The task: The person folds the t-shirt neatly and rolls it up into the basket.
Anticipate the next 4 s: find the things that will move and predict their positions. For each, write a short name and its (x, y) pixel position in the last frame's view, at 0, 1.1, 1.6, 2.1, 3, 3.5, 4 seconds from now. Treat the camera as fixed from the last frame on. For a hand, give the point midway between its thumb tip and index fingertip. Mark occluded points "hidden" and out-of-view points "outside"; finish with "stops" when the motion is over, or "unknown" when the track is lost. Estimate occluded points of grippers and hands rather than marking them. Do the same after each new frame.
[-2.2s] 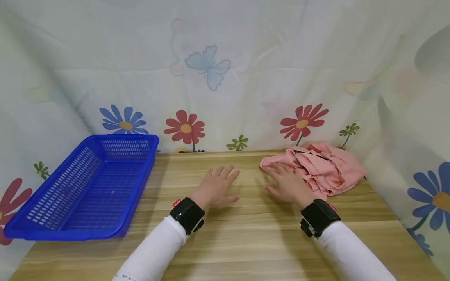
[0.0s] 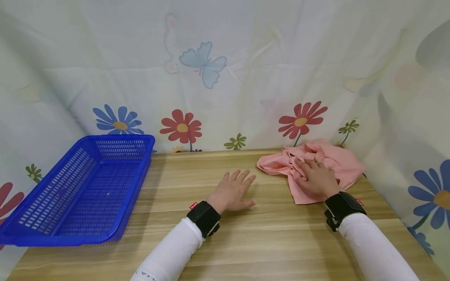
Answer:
pink t-shirt: (314, 167) (287, 174) (261, 177) (243, 179) (228, 179) (224, 179) (221, 183)
right hand: (296, 167) (266, 180) (247, 185) (231, 187) (214, 188) (214, 185) (233, 172)

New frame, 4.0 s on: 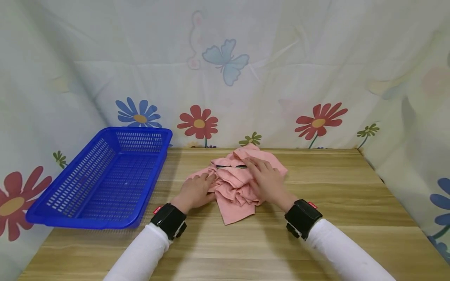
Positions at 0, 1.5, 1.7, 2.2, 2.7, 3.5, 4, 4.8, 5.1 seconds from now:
pink t-shirt: (238, 180) (237, 180) (238, 180) (245, 177) (251, 176) (257, 177) (253, 178) stops
left hand: (220, 184) (204, 176) (204, 174) (199, 167) (192, 152) (183, 140) (187, 142) (205, 171) (207, 181)
right hand: (249, 169) (261, 162) (268, 158) (296, 148) (329, 144) (355, 151) (343, 152) (308, 162) (296, 164)

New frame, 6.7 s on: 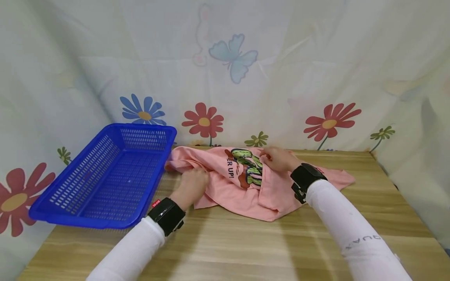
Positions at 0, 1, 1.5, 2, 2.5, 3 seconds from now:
pink t-shirt: (252, 181) (255, 180) (258, 175) (260, 173) (261, 172) (267, 170)
left hand: (208, 177) (205, 181) (204, 183) (207, 185) (200, 180) (192, 162)
right hand: (263, 157) (311, 141) (344, 136) (364, 133) (378, 131) (397, 125)

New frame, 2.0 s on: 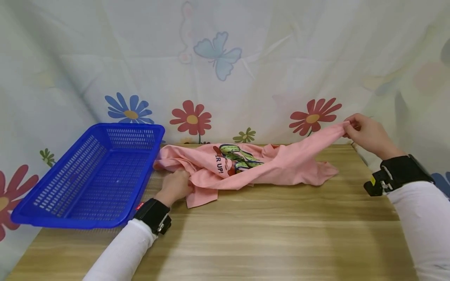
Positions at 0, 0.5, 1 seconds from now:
left hand: (196, 182) (189, 177) (181, 159)
right hand: (343, 126) (355, 124) (372, 119)

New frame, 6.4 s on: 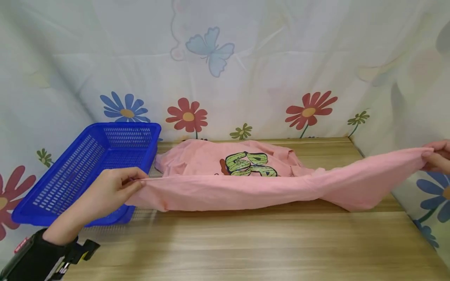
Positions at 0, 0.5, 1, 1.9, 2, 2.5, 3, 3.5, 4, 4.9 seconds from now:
pink t-shirt: (253, 184) (253, 190) (250, 181) (245, 181) (245, 181) (245, 181) (244, 182) (246, 182) (252, 184) (254, 191)
left hand: (153, 180) (160, 191) (156, 173) (158, 166) (161, 166) (177, 184) (180, 203) (182, 204) (183, 207) (181, 219)
right hand: (420, 151) (398, 165) (375, 146) (345, 147) (346, 146) (343, 166) (338, 187) (340, 190) (355, 199) (357, 206)

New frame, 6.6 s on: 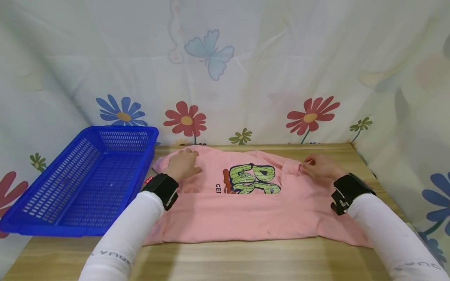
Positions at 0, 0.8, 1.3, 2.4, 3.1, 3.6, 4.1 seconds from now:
left hand: (204, 162) (196, 166) (196, 172) stops
right hand: (304, 164) (300, 166) (302, 164) (324, 140) (342, 132) (341, 127) (337, 145)

